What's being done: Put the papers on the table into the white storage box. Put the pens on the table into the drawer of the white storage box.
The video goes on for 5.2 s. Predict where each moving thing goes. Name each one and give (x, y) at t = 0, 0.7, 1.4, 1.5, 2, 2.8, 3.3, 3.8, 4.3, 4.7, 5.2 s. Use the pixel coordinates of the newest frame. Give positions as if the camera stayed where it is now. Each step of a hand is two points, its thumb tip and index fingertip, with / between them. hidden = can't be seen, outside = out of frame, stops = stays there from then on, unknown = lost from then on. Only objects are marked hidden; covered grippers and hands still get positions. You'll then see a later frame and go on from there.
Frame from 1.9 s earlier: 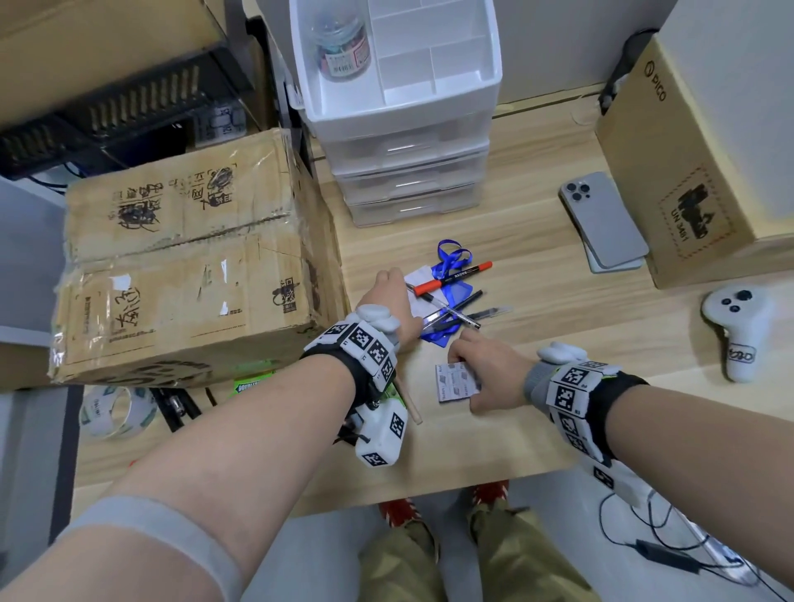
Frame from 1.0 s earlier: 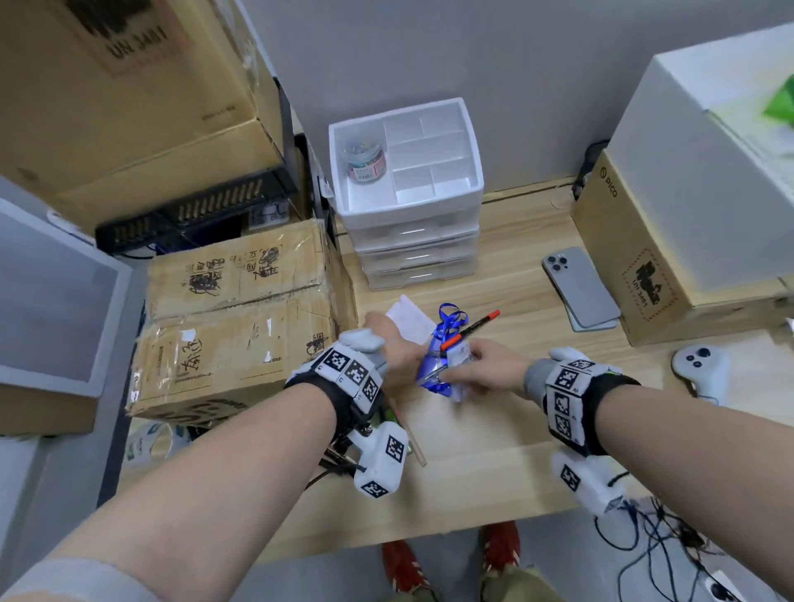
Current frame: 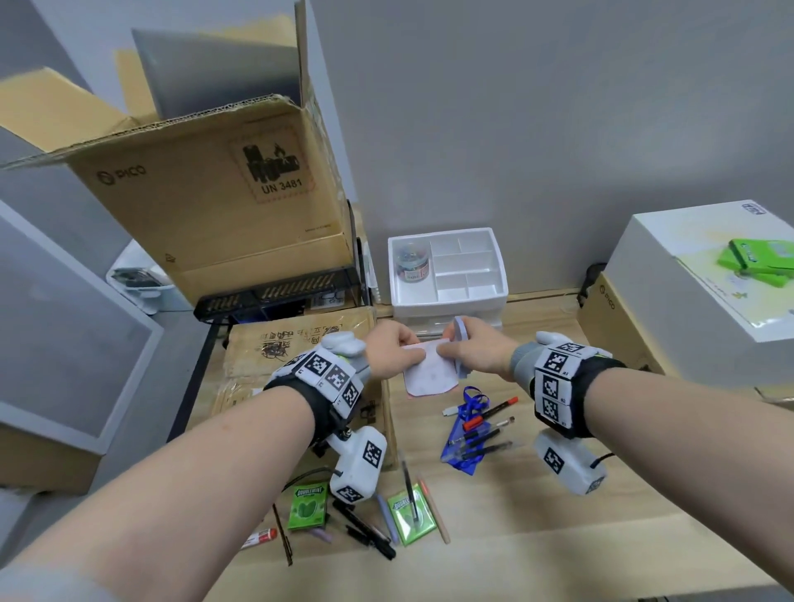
small printed paper: (460, 333) (436, 354) (439, 314) (439, 285) (413, 284) stops
white paper with pink edge: (431, 370) (421, 362) (425, 314) (420, 284) (402, 285) stops
bunch of red, black and clear pens: (485, 431) (485, 431) (485, 431) (485, 431) (485, 431) (485, 431) (485, 431) (475, 435) (470, 439) (472, 440) (482, 430)
left hand: (419, 352)/(417, 360) (409, 338)/(422, 341) (422, 297)/(413, 294) (410, 291)/(396, 286) (407, 312)/(398, 293) (408, 321)/(396, 296) (433, 347)/(430, 327) (452, 452)/(450, 436) (445, 459)/(445, 446) (447, 457)/(444, 437) (428, 485)/(423, 479)
right hand: (440, 348)/(446, 345) (443, 344)/(450, 355) (451, 301)/(445, 290) (454, 279)/(445, 267) (427, 278)/(418, 266) (429, 287)/(426, 276) (440, 322)/(433, 312) (499, 459)/(487, 418) (497, 450)/(485, 424) (500, 450)/(485, 426) (498, 443)/(493, 431)

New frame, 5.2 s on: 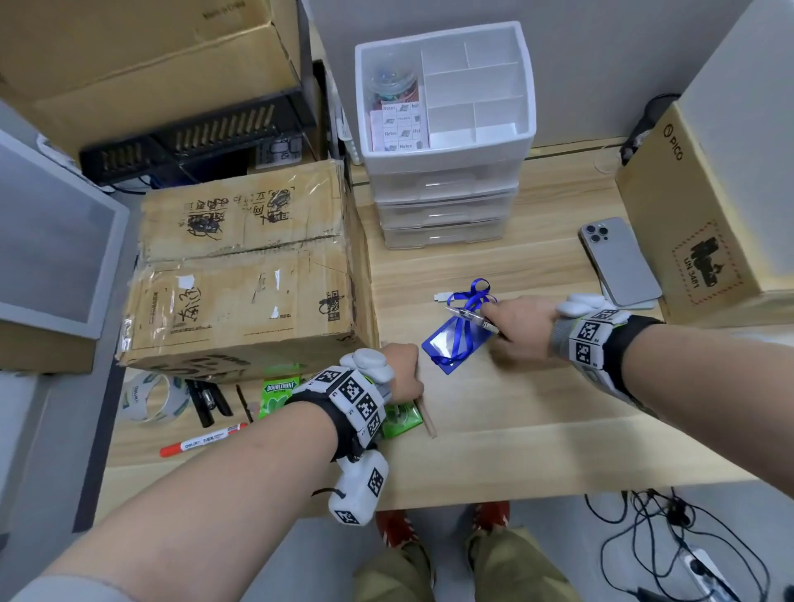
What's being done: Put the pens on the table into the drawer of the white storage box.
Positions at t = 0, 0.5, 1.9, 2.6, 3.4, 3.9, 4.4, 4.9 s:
bunch of red, black and clear pens: (481, 321) (419, 355) (390, 368) (351, 402) (329, 409) (331, 416) (446, 336) (524, 214)
clear pen with dark core: hidden (376, 381) (311, 450) (313, 411) (306, 426) (298, 463) (396, 378) (442, 175)
cluster of black pens: (340, 424) (340, 424) (340, 424) (329, 427) (323, 417) (318, 422) (421, 344) (508, 208)
left hand: (414, 380)/(409, 373) (361, 412)/(354, 422) (316, 453)/(276, 487) (300, 423)/(286, 445) (295, 454)/(284, 451) (274, 476)/(271, 495) (374, 403)/(369, 412) (423, 192)/(407, 210)
right hand: (500, 335)/(495, 321) (424, 366)/(431, 366) (386, 386)/(395, 383) (343, 438)/(353, 393) (353, 434)/(360, 424) (361, 431)/(367, 422) (454, 365)/(471, 358) (492, 210)/(500, 220)

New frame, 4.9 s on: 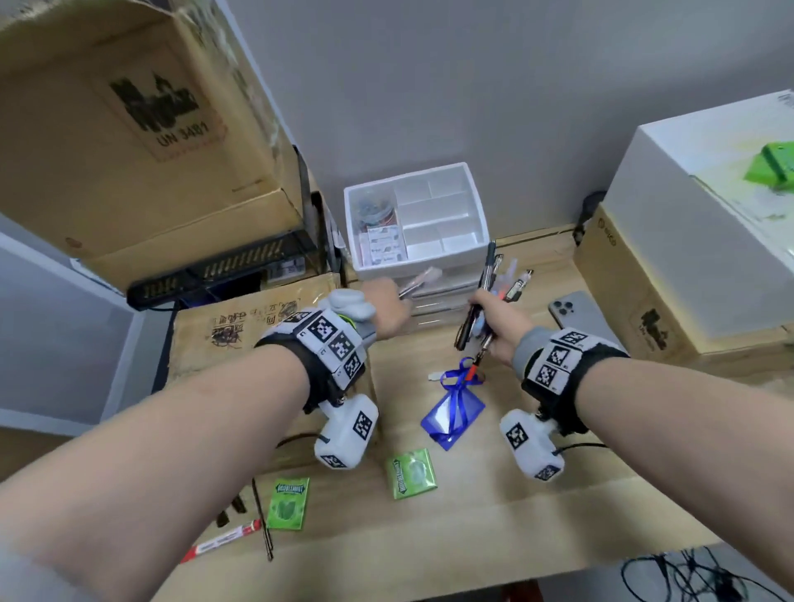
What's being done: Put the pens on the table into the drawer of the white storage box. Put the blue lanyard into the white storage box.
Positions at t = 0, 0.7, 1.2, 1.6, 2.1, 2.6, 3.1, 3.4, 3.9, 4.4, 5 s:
bunch of red, black and clear pens: (491, 304) (451, 294) (470, 343) (532, 304) (465, 208) (409, 296) (427, 293) (419, 277) hidden hidden hidden
clear pen with dark core: (418, 283) (380, 250) (384, 247) (430, 289) (443, 308) (443, 308) hidden hidden hidden hidden hidden
cluster of black pens: (476, 302) (433, 295) (449, 350) (503, 320) (453, 218) (390, 292) (408, 290) hidden hidden hidden hidden
blue lanyard with badge holder: (454, 411) (454, 411) (454, 411) (454, 411) (454, 411) (454, 411) (454, 411) (454, 411) (454, 411) (458, 409) (479, 446)
clear plastic top drawer: (437, 281) (413, 281) (420, 306) (402, 290) (402, 290) (402, 290) (412, 301) (419, 286) (419, 280) (424, 283) (424, 283)
left hand: (404, 298)/(392, 313) (375, 266)/(343, 248) (374, 267)/(354, 259) (419, 295)/(406, 299) (452, 325)/(421, 308) (361, 299)/(350, 303) (373, 254)/(356, 240) (367, 254)/(353, 239) (369, 257)/(354, 240) (436, 397)/(435, 392) (445, 450)/(444, 436)
right hand: (463, 304)/(473, 310) (435, 282)/(435, 283) (448, 332)/(446, 329) (510, 302)/(512, 300) (439, 230)/(444, 230) (418, 306)/(418, 295) (435, 351)/(425, 340) (420, 331)/(415, 299) (424, 322)/(425, 298) (479, 398)/(451, 373) (482, 419)/(483, 416)

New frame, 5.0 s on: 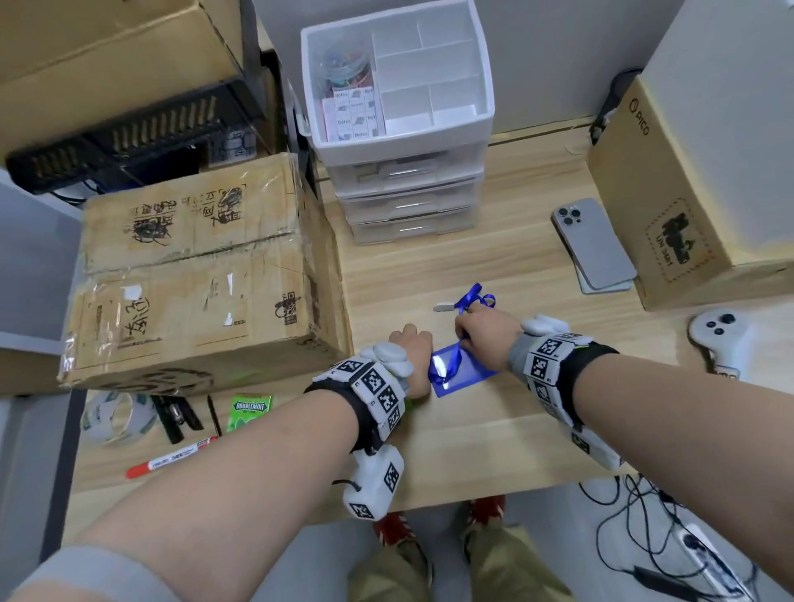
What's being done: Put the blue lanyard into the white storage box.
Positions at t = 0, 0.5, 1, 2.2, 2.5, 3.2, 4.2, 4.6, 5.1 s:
blue lanyard with badge holder: (459, 365) (466, 324) (275, 59) hidden hidden hidden hidden hidden hidden
left hand: (421, 368)/(421, 354) (413, 323)/(417, 285) (376, 139)/(330, 144) outside outside outside outside unknown
right hand: (464, 337)/(465, 335) (453, 272)/(467, 277) outside outside outside outside outside outside outside

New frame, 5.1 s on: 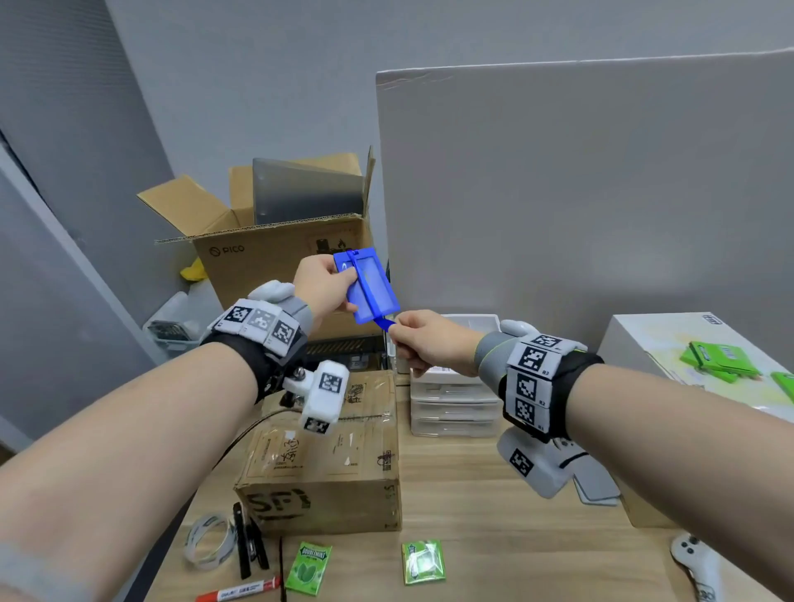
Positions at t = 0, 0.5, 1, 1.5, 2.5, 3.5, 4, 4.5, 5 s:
blue lanyard with badge holder: (367, 285) (390, 314) (408, 311) (413, 305) (402, 315) (408, 321) (419, 328) (479, 335) (466, 344)
left hand: (352, 273)/(357, 279) (382, 311)/(378, 301) (400, 305)/(400, 302) (395, 289)/(404, 294) (405, 292)/(396, 308) (398, 293)/(398, 309) (416, 305)/(411, 322) (427, 336)/(413, 349) (423, 355)/(418, 369)
right hand: (393, 333)/(399, 342) (397, 308)/(404, 318) (406, 297)/(414, 300) (413, 290)/(423, 288) (401, 311)/(415, 297) (400, 312)/(403, 315) (425, 316)/(433, 313) (490, 335)/(487, 326) (483, 339)/(473, 338)

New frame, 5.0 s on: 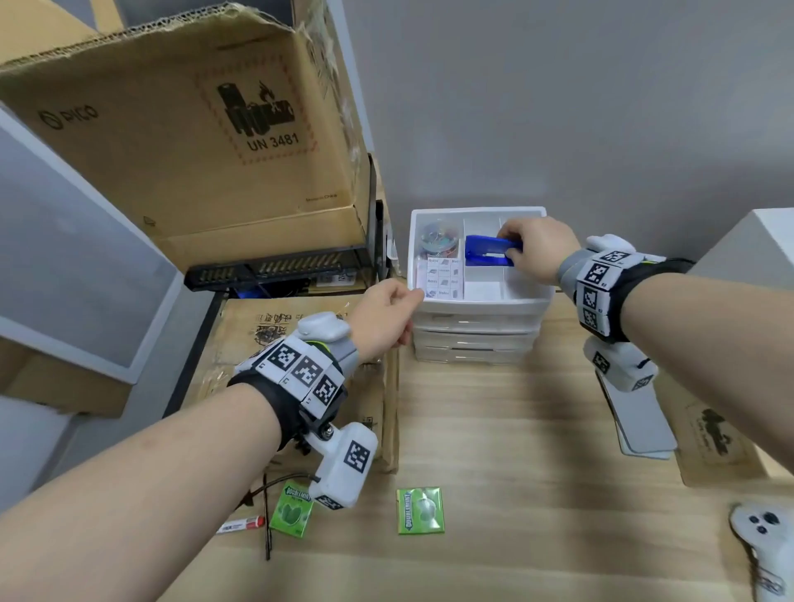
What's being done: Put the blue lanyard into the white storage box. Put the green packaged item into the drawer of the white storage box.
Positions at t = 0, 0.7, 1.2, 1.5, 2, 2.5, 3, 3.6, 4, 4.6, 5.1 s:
shiny green gum pack: (421, 510) (421, 510) (421, 510) (413, 513) (420, 526) (437, 512) (507, 422) (478, 350) (465, 407) (466, 348) (459, 345)
green Doublemint gum pack: (293, 510) (293, 510) (293, 510) (299, 501) (330, 494) (433, 530) (504, 432) (476, 353) (465, 411) (466, 352) (459, 346)
clear plastic lower drawer: (471, 355) (471, 355) (471, 355) (471, 355) (471, 355) (471, 355) (471, 355) (455, 360) (462, 366) (462, 366) (449, 365)
left hand: (419, 287)/(413, 304) (419, 320)/(418, 331) (415, 477)/(401, 491) (309, 546)/(293, 553) (338, 524)/(302, 504) (419, 514)/(422, 525) (487, 401)/(477, 413) (428, 295)/(408, 274) stops
right hand: (517, 250)/(502, 246) (521, 259)/(510, 236) (465, 434)/(458, 427) (419, 535)/(420, 484) (412, 531)/(424, 524) (437, 518)/(438, 513) (502, 425)/(497, 418) (479, 360)/(473, 344) (466, 407)/(462, 404) (471, 346)/(476, 348) (472, 342)/(482, 357)

